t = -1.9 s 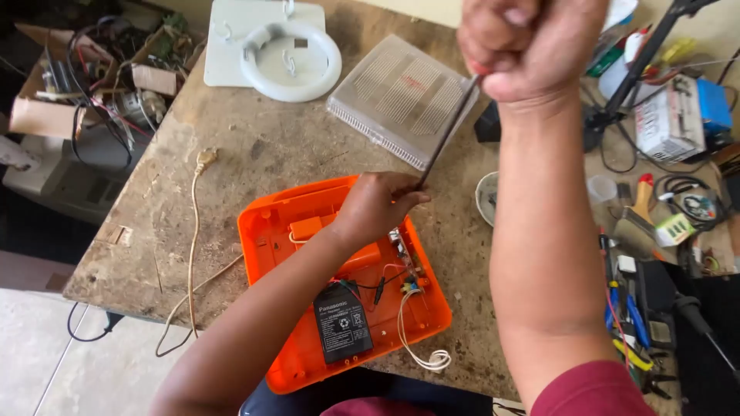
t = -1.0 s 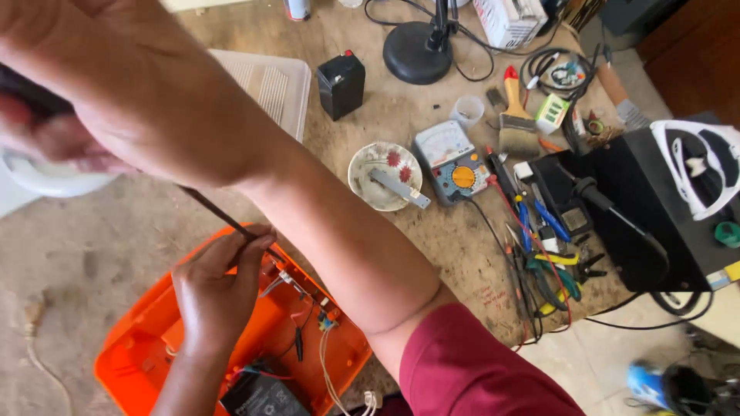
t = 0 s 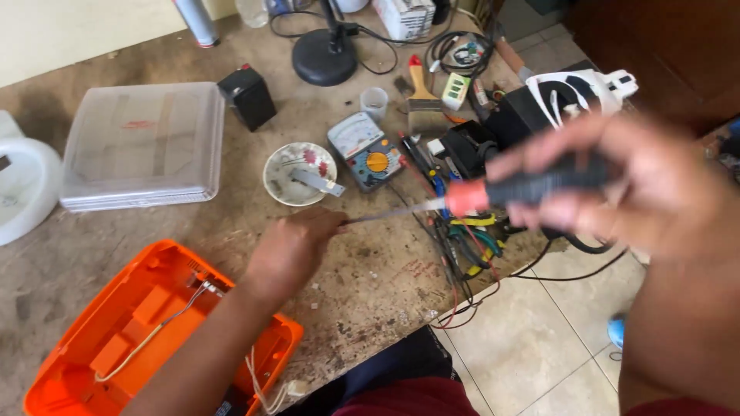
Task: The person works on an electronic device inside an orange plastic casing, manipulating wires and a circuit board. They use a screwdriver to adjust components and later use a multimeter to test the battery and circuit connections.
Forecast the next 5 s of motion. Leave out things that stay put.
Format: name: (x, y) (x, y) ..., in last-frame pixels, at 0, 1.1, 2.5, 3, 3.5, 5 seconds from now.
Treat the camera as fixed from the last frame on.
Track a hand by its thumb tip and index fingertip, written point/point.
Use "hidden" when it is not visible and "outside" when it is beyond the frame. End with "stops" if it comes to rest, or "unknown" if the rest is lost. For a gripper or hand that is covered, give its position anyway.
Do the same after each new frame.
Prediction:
long screwdriver with red and black handle: (434, 206) (350, 263) (342, 236) stops
small grey-handled screwdriver: hidden hidden hidden hidden outside (190, 293)
left hand: (334, 230)/(344, 224) (280, 247)/(293, 239) unknown
right hand: (551, 204)/(530, 155) (468, 256)/(456, 248) (362, 170)/(357, 171) outside outside (178, 317)/(185, 293)

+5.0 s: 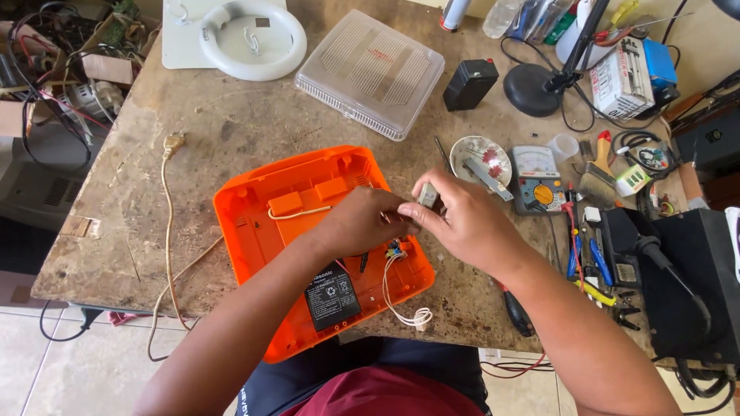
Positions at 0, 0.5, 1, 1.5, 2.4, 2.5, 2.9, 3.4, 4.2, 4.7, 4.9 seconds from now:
small grey-handled screwdriver: (425, 199) (426, 207) (419, 222) (430, 216) (433, 210) (426, 211) (423, 214) (418, 223) (419, 206) (419, 196) (422, 197)
left hand: (417, 228)/(416, 216) (411, 232)/(416, 225) (411, 226)/(415, 227) (419, 233)/(417, 230) (420, 236)/(406, 230) (421, 237)/(410, 226) (419, 243)/(410, 228) (425, 240)/(411, 234) (426, 234)/(414, 229) (418, 227)/(406, 218) (415, 223)/(403, 220)
right hand: (407, 210)/(418, 197) (408, 215)/(420, 206) (433, 180)/(418, 211) (441, 187)/(423, 214) (428, 192)/(428, 215) (423, 186)/(423, 202) (420, 215)/(415, 211) (417, 219)/(406, 214) (422, 230)/(421, 226) (408, 203)/(432, 178) (403, 201)/(431, 181)

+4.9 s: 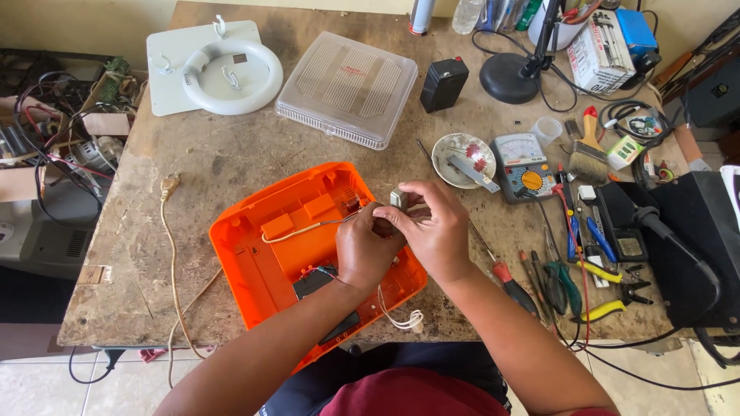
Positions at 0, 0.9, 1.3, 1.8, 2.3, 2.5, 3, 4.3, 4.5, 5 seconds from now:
small grey-handled screwdriver: (397, 202) (396, 205) (397, 214) (395, 211) (402, 215) (405, 219) (408, 217) (409, 217) (410, 215) (496, 205)
left hand: (401, 227)/(388, 226) (412, 238)/(401, 219) (402, 243)/(407, 226) (411, 239)/(396, 231) (397, 261)/(392, 239) (397, 258)/(393, 238) (393, 257)/(395, 236) (395, 256)/(395, 243) (394, 256)/(395, 244) (394, 230)/(400, 221)
right hand: (380, 209)/(403, 185) (384, 208)/(385, 182) (388, 223)/(383, 197) (385, 227)/(385, 192) (395, 227)/(394, 195) (400, 230)/(392, 196) (397, 227)/(395, 188) (402, 233)/(394, 183) (402, 227)/(403, 182) (483, 216)/(495, 174)

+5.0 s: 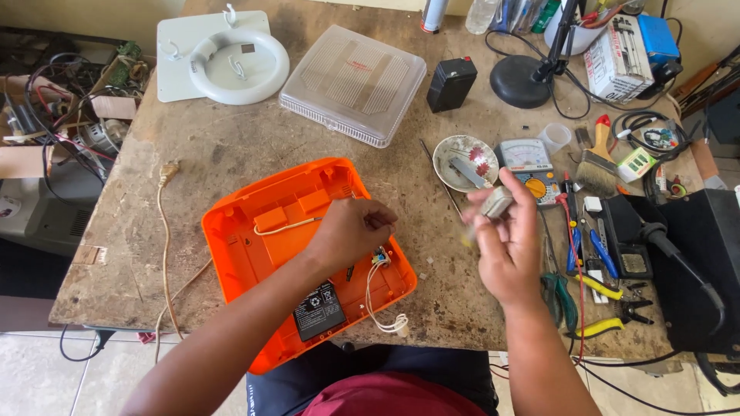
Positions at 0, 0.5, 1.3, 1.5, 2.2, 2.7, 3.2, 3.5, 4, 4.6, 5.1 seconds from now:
small grey-handled screwdriver: (490, 210) (481, 245) (351, 167) (349, 167) (357, 166) (360, 159) (364, 155) (356, 159) (355, 159) (347, 166) (344, 163)
left hand: (387, 229)/(394, 220) (450, 177)/(458, 169) (365, 196)/(364, 183) (365, 197)/(364, 186) (361, 192)/(366, 189) (366, 185)/(371, 178) (372, 183)/(361, 175) (372, 187)/(359, 168) (372, 190)/(357, 187) (364, 191)/(358, 179) (367, 189)/(366, 179)
right hand: (476, 221)/(491, 177) (475, 259)/(474, 223) (350, 172)/(344, 144) (348, 174)/(344, 145) (346, 173)/(353, 143) (354, 164)/(356, 140) (354, 156)/(355, 132) (349, 162)/(342, 140) (342, 168)/(348, 134) (338, 171)/(335, 137) (345, 170)/(331, 141)

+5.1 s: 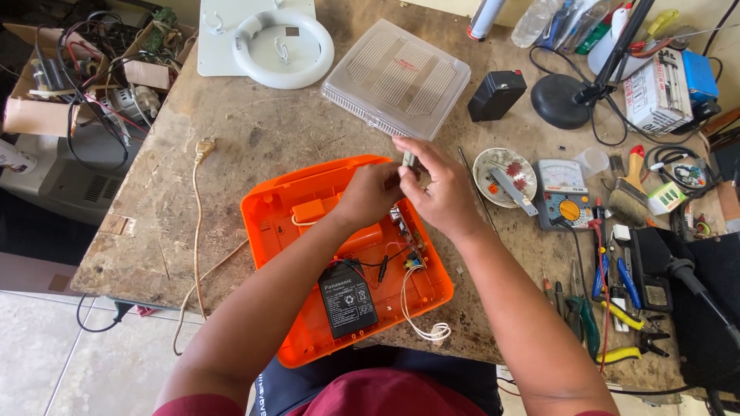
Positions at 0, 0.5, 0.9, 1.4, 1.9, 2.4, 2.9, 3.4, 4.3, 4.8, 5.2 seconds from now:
small grey-handled screwdriver: (407, 163) (424, 159) (425, 162) (426, 165) (485, 237) (484, 259) (488, 259) hidden hidden hidden hidden
left hand: (409, 189)/(408, 179) (401, 206)/(397, 187) (399, 204)/(400, 187) (399, 205)/(398, 184) (396, 202)/(401, 188) (429, 181)/(431, 167) (491, 188)/(493, 174) (361, 210)/(360, 190) (419, 282)/(405, 182) (426, 276)/(413, 180) (420, 274)/(410, 176)
right hand: (402, 169)/(395, 138) (411, 165)/(415, 131) (412, 168)/(414, 130) (411, 170)/(414, 136) (476, 242)/(472, 218) (470, 258)/(472, 244) (462, 282)/(457, 274) (440, 283)/(421, 225) (432, 258)/(427, 246) (434, 253)/(424, 247) (436, 252)/(425, 247)

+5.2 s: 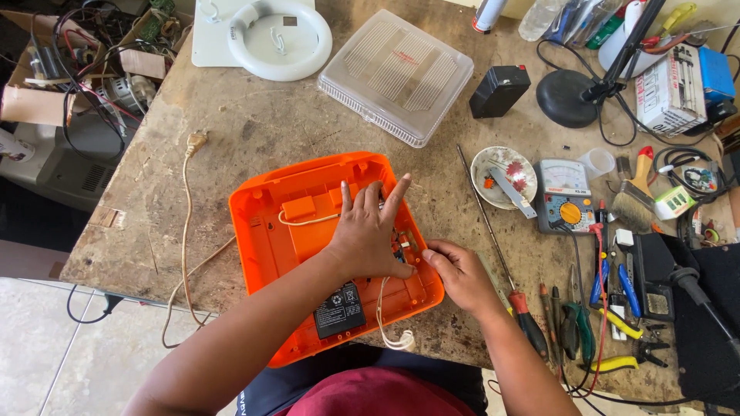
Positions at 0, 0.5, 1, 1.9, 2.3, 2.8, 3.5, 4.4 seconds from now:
green circuit board with wires: (402, 243) (397, 221) (363, 183) (398, 230) (395, 233) (396, 231) (378, 219) (385, 216)
left hand: (412, 275)/(405, 174) (416, 267)/(390, 142) (385, 253)/(339, 109) (282, 223)/(287, 205) (268, 205)/(276, 191) (295, 221)/(297, 215) (290, 221)/(289, 215) (257, 242)/(257, 208)
right hand: (431, 253)/(420, 247) (440, 237)/(430, 224) (370, 226)/(381, 186) (412, 258)/(408, 211) (410, 267)/(406, 215) (409, 266)/(405, 214) (385, 266)/(413, 206) (393, 261)/(408, 194)

